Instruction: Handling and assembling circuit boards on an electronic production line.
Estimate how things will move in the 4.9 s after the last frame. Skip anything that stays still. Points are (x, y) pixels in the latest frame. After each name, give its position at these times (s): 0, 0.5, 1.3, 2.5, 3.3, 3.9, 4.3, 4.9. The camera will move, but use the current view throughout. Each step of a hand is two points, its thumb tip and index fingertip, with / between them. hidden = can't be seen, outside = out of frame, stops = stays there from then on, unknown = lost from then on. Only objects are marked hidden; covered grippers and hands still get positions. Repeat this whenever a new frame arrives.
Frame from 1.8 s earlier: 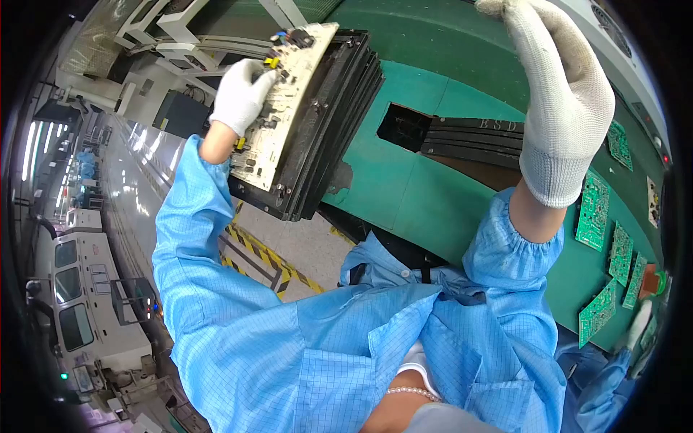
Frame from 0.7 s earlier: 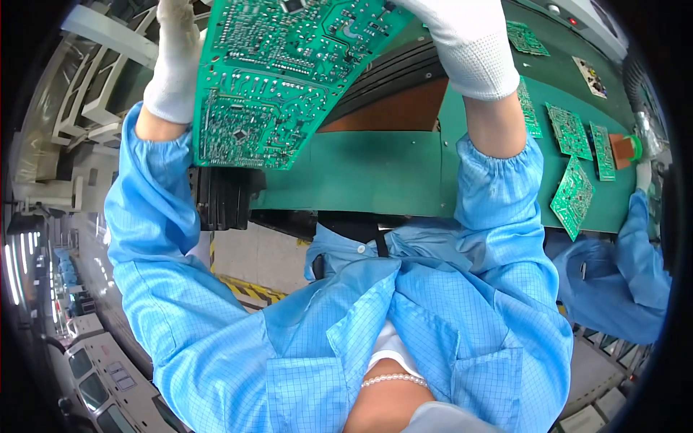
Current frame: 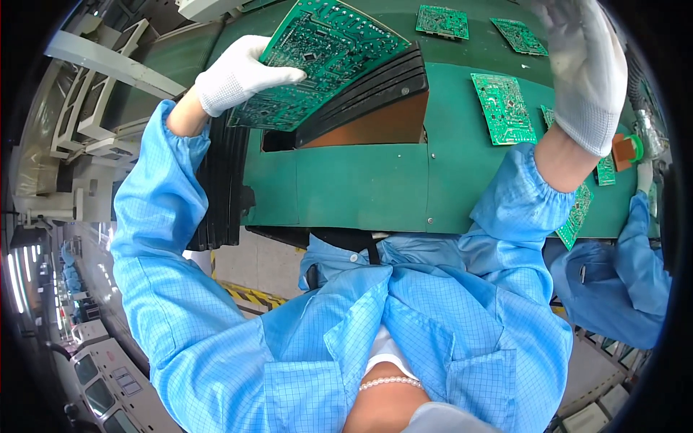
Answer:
green circuit board (panel, then one half): (316, 65) (323, 65) (326, 66) (221, 136) (297, 62) (329, 59) stops
thin board edge strip: hidden hidden hidden (282, 96) (296, 114) (186, 149) (108, 312) (261, 263)
left hand: (300, 79)/(302, 69) (305, 81)/(307, 72) (308, 82)/(308, 68) (195, 127)/(199, 110) (296, 144)/(281, 139) (199, 180)/(205, 169) (129, 307)/(127, 295) (269, 271)/(273, 271)

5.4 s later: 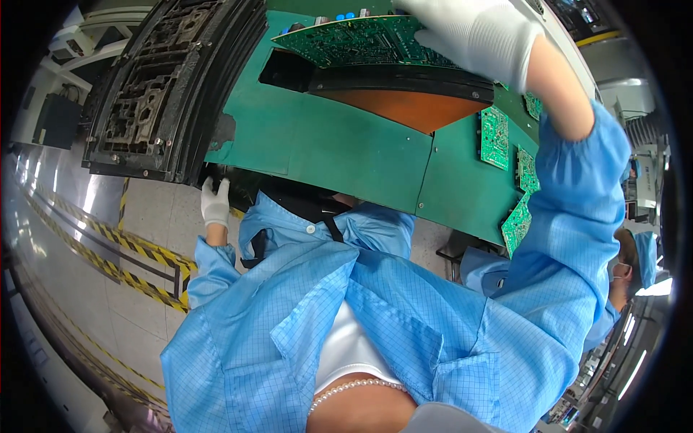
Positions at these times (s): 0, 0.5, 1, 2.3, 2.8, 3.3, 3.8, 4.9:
green circuit board (panel, then one half): (374, 41) (396, 93) (438, 28) (365, 19) outside outside (434, 18) (434, 18)
left hand: (225, 177)/(213, 175) (278, 228)/(281, 217) (366, 48)/(350, 7) (351, 12)/(350, 13) outside/(325, 7) (383, 44)/(386, 42) (385, 51)/(390, 47) (364, 19)/(366, 14)
right hand: (439, 35)/(438, 16) (437, 112)/(432, 94) (545, 73)/(540, 21) outside/(387, 4) outside/(371, 6) outside/(374, 13) (485, 24)/(464, 29) (461, 63)/(428, 61)

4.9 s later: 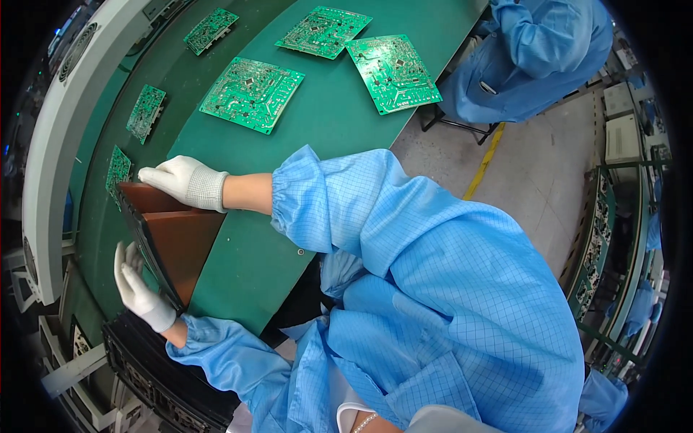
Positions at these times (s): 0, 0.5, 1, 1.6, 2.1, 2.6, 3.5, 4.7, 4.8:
left hand: (124, 263)/(122, 244) (130, 271)/(126, 262) (133, 256)/(138, 243) (140, 252)/(153, 250) (140, 253)/(154, 251) (141, 250)/(155, 249) (142, 250)/(156, 248) (140, 253)/(151, 246) (140, 253)/(151, 246)

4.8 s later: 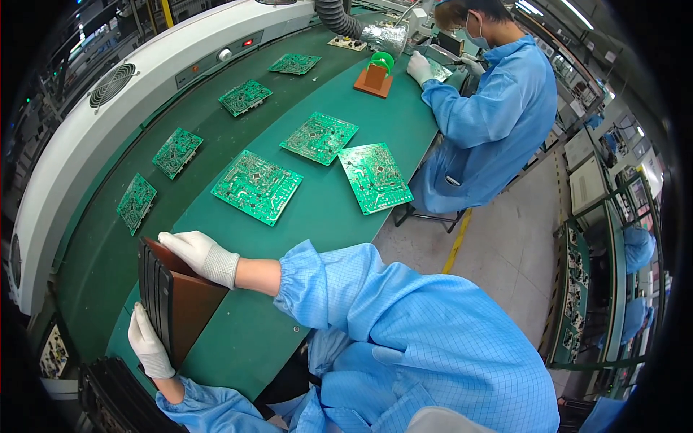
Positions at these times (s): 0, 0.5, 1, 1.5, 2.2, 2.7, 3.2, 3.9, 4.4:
left hand: (136, 308)/(145, 305) (136, 305)/(137, 297) (134, 308)/(137, 300) (132, 308)/(137, 301) (134, 307)/(140, 300) (135, 305)/(147, 305) (135, 304)/(148, 304) (144, 310)/(144, 298) (80, 301)/(88, 293)
right hand: (163, 235)/(170, 258) (162, 234)/(168, 255) (159, 236)/(162, 256) (159, 237)/(165, 256) (162, 233)/(168, 257) (161, 234)/(171, 257) (165, 231)/(170, 255) (170, 261)/(168, 244) (181, 225)/(173, 231)

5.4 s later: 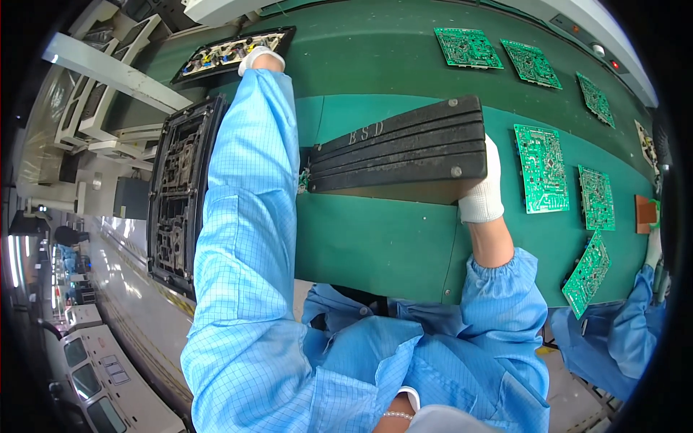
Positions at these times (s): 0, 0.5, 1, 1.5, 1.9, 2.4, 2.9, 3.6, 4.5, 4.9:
black carrier tray with populated circuit board: (233, 55) (281, 29) (251, 227) (155, 217) (166, 196) (167, 184) (171, 194) (165, 218) (173, 188) (173, 188)
left hand: (272, 69)/(269, 63) (299, 19)/(301, 21) (190, 220)/(179, 220) (136, 260)/(133, 257) (140, 256)/(143, 240) (137, 254)/(135, 238) (140, 261)/(139, 245) (202, 287)/(177, 283) (139, 289)/(135, 282) (137, 262)/(131, 253)
right hand: (469, 124)/(449, 114) (455, 96)/(435, 98) (459, 90)/(433, 95) (470, 95)/(452, 88) (476, 92)/(454, 86) (470, 89)/(451, 83) (475, 90)/(457, 83) (476, 90)/(458, 83) outside/(295, 421) outside

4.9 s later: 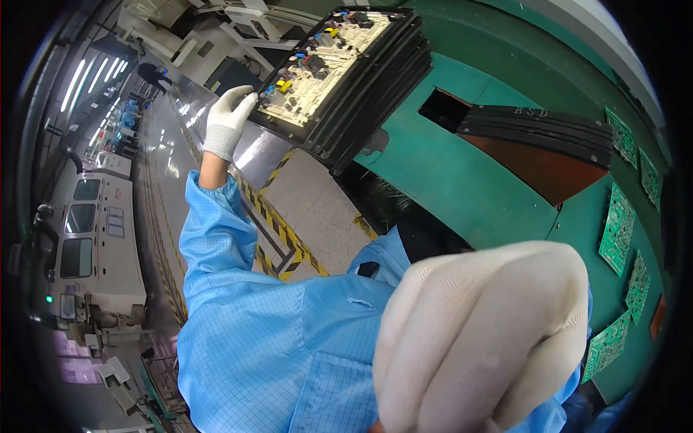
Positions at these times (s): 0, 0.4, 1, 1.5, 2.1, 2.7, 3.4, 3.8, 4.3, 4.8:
left hand: (254, 95)/(250, 87) (258, 98)/(257, 85) (282, 52)/(281, 47) (301, 51)/(303, 41) (367, 71)/(353, 48) (399, 34)/(385, 19) (370, 11)/(365, 6) outside (343, 14)/(335, 11) (338, 9)/(334, 11)
right hand: (519, 426)/(384, 405) (458, 383)/(432, 382) (491, 283)/(489, 241) (577, 113)/(590, 110) (567, 111)/(584, 119) stops

